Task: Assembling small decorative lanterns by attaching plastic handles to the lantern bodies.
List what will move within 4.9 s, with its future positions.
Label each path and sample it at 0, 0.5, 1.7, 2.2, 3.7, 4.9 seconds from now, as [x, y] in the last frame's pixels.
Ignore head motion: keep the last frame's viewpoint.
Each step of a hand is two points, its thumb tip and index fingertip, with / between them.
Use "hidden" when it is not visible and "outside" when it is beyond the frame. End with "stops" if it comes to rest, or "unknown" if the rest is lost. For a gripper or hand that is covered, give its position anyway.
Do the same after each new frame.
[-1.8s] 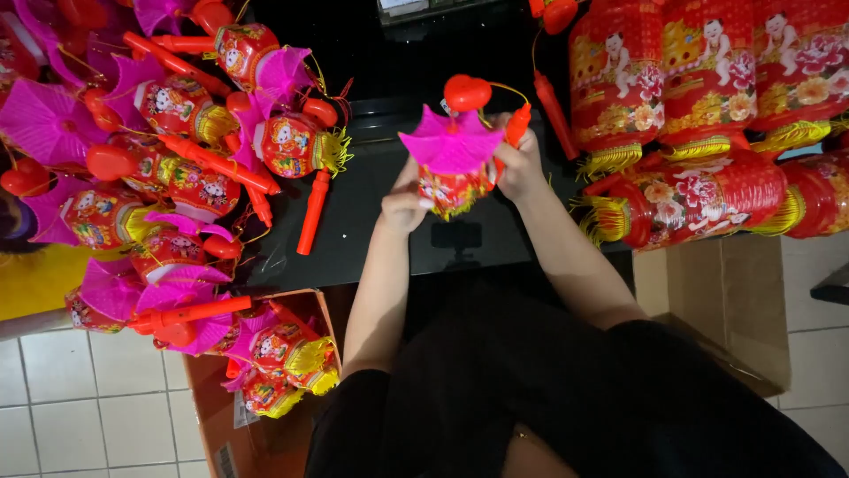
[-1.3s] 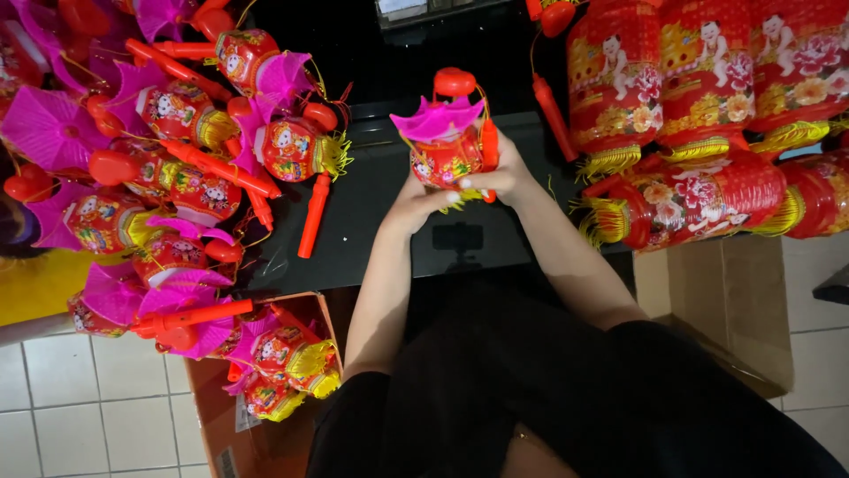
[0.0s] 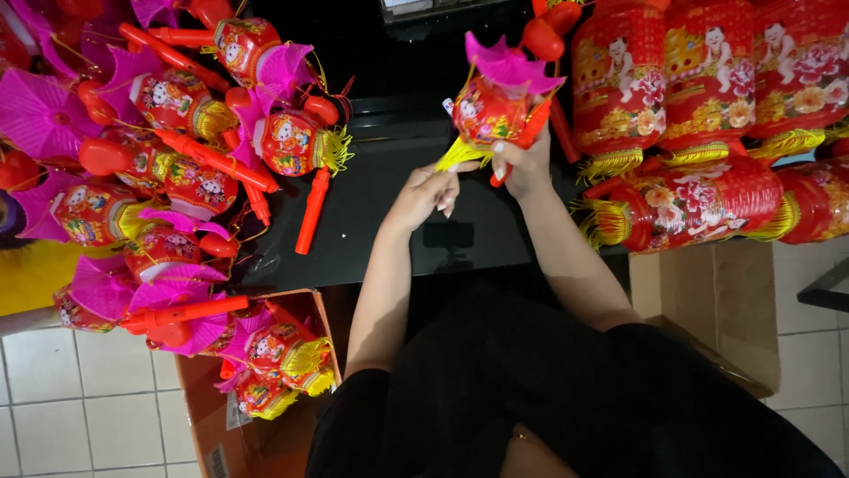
small red lantern with magenta roof and yellow tassel: [495, 105] [468, 124] [457, 129] [391, 164] [348, 163] [348, 163]
red plastic tube handle: [525, 135] [505, 146] [500, 147] [513, 142] [491, 166] [474, 143]
left hand: [455, 163]/[461, 180] [462, 212]/[476, 186] [450, 179]/[415, 118] [424, 182]/[373, 146] [486, 164]/[492, 141] [448, 127]/[453, 114]
right hand: [492, 145]/[517, 101] [473, 167]/[495, 104] [461, 166]/[502, 94] [495, 138]/[490, 119] [498, 169]/[490, 177] [511, 155]/[499, 168]

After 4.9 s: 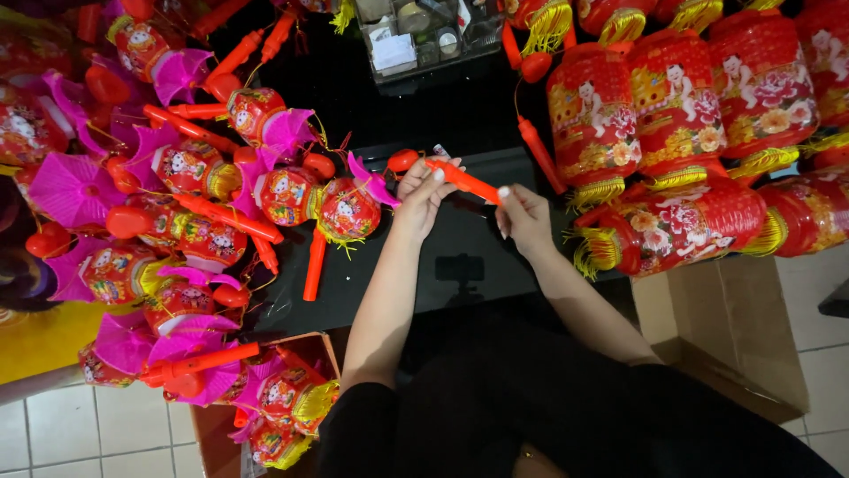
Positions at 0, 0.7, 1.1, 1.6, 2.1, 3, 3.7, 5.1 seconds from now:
red plastic tube handle: [468, 183] [467, 180] [469, 179] [469, 182] [502, 181] [428, 192] [446, 168] [452, 176]
blue and white battery: [440, 151] [440, 151] [440, 151] [440, 151] [440, 151] [440, 151] [474, 127] [467, 124]
left hand: [442, 171]/[445, 158] [442, 171]/[444, 158] [440, 168]/[442, 155] [440, 171]/[443, 160] [426, 171]/[429, 171] [424, 180]/[413, 184] [453, 158]/[435, 159] [464, 171]/[437, 169]
right hand: [504, 191]/[494, 204] [502, 190]/[493, 184] [505, 188]/[501, 177] [503, 190]/[498, 180] [509, 195]/[519, 183] [454, 167]/[467, 134] [479, 128]/[478, 110] [472, 120]/[474, 100]

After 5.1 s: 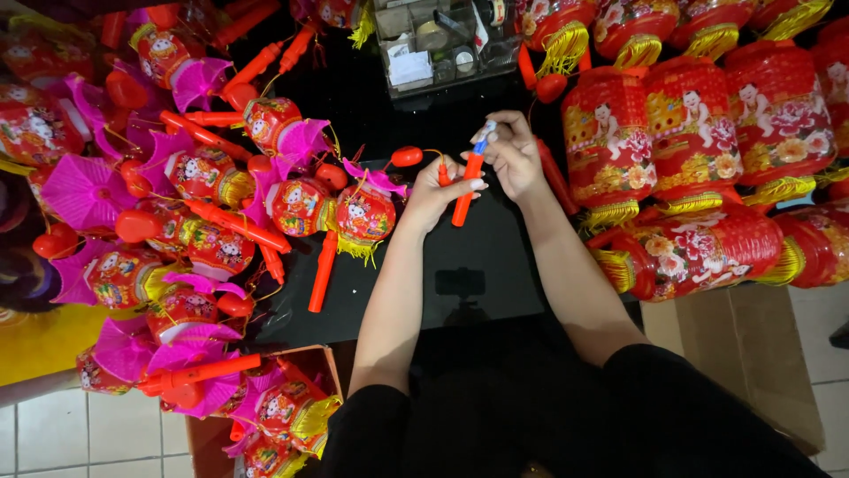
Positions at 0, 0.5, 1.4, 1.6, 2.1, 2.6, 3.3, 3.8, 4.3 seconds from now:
red plastic tube handle: [467, 189] [462, 174] [456, 164] [460, 170] [456, 177] [459, 175] [468, 181] stops
left hand: [480, 184]/[452, 181] [467, 167]/[444, 170] [418, 145]/[422, 152] [412, 144]/[419, 150] [422, 150]/[422, 136] [439, 150]/[438, 135] [445, 155]/[444, 139] [444, 157]/[446, 141] [452, 166]/[451, 143]
right hand: [489, 134]/[491, 114] [476, 153]/[464, 134] [465, 185]/[462, 163] [469, 191]/[468, 169] [469, 194]/[462, 179] [489, 188]/[480, 175] [468, 201]/[477, 182] [471, 199]/[471, 180] [489, 180]/[479, 190]

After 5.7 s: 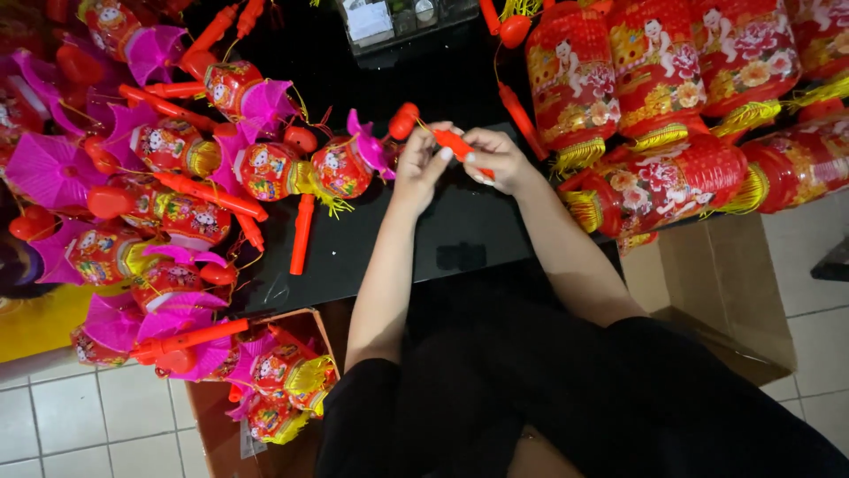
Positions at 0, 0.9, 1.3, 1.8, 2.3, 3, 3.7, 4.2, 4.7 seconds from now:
small red lantern with magenta roof and yellow tassel: [345, 166] [426, 189] [409, 156] [418, 159] [422, 169] [431, 185] [441, 226] [450, 235] [439, 204]
red plastic tube handle: [466, 153] [492, 115] [465, 146] [470, 146] [459, 154] [484, 195] [484, 206] [494, 219] [487, 208]
left hand: [452, 152]/[448, 124] [390, 186]/[407, 135] [380, 148]/[397, 130] [391, 158]/[396, 132] [424, 185]/[414, 148] [438, 205]/[425, 156] [437, 235]/[448, 235] [446, 253]/[456, 249] [423, 194]/[436, 205]
right hand: [464, 155]/[458, 149] [508, 96]/[475, 98] [467, 127]/[442, 137] [470, 128]/[443, 132] [457, 159]/[449, 144] [465, 196]/[465, 177] [490, 246]/[477, 224] [504, 265]/[490, 247] [482, 198]/[477, 191]

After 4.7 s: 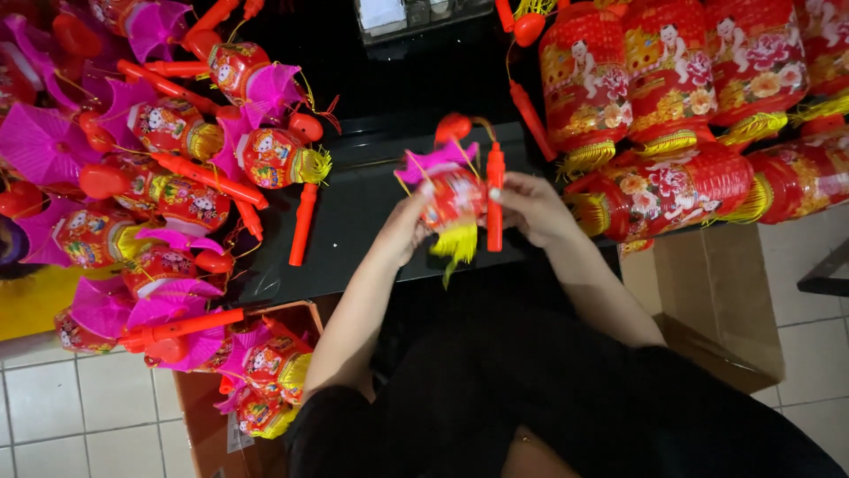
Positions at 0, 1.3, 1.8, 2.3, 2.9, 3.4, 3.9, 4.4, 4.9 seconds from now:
small red lantern with magenta roof and yellow tassel: [448, 197] [398, 130] [368, 106] stops
red plastic tube handle: [495, 203] [486, 149] [457, 143] [476, 148] [465, 147] stops
left hand: [431, 187]/[443, 198] [480, 136]/[462, 119] [447, 136]/[447, 115] [449, 139]/[451, 118] [432, 131]/[437, 113] stops
right hand: [491, 193]/[485, 186] [484, 165]/[487, 133] [483, 151]/[475, 143] [486, 159]/[492, 147] [478, 164]/[487, 154] [482, 156]/[492, 147] stops

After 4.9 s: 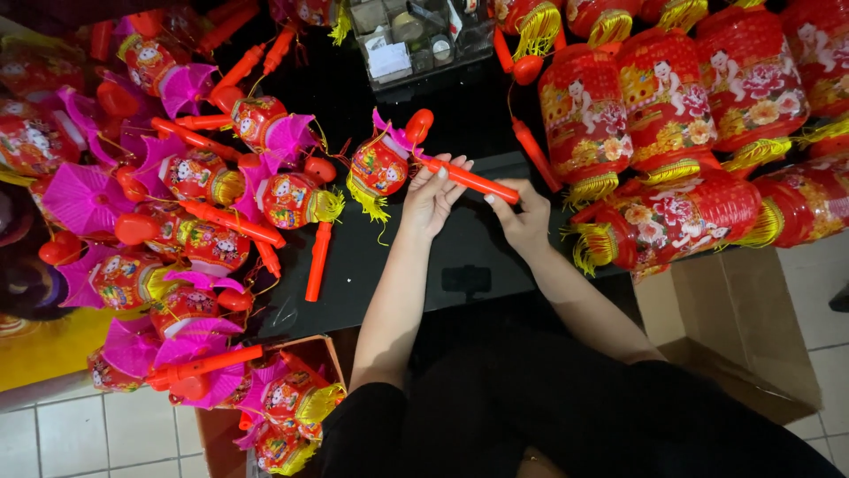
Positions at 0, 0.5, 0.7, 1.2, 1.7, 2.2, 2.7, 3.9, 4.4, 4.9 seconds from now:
red plastic tube handle: [478, 183] [476, 191] [459, 204] [495, 187] [457, 166] [476, 137] [485, 129] [439, 173] [444, 165] [448, 164]
blue and white battery: hidden hidden hidden [441, 193] [441, 161] [463, 133] stops
left hand: [446, 170]/[450, 153] [436, 157]/[450, 151] [440, 157]/[454, 155] [424, 148]/[443, 150] [404, 141]/[426, 140] [409, 136]/[427, 137] [426, 142]/[434, 133] [401, 141]/[419, 134] [409, 143]/[414, 128] [415, 144]/[416, 126]
right hand: [488, 193]/[495, 184] [483, 201]/[488, 192] [459, 217]/[459, 210] [490, 172]/[491, 179] [441, 179]/[449, 159] [458, 148]/[468, 139] [469, 128]/[471, 134] [441, 184]/[443, 178] [447, 167]/[446, 160] [444, 169]/[450, 155]

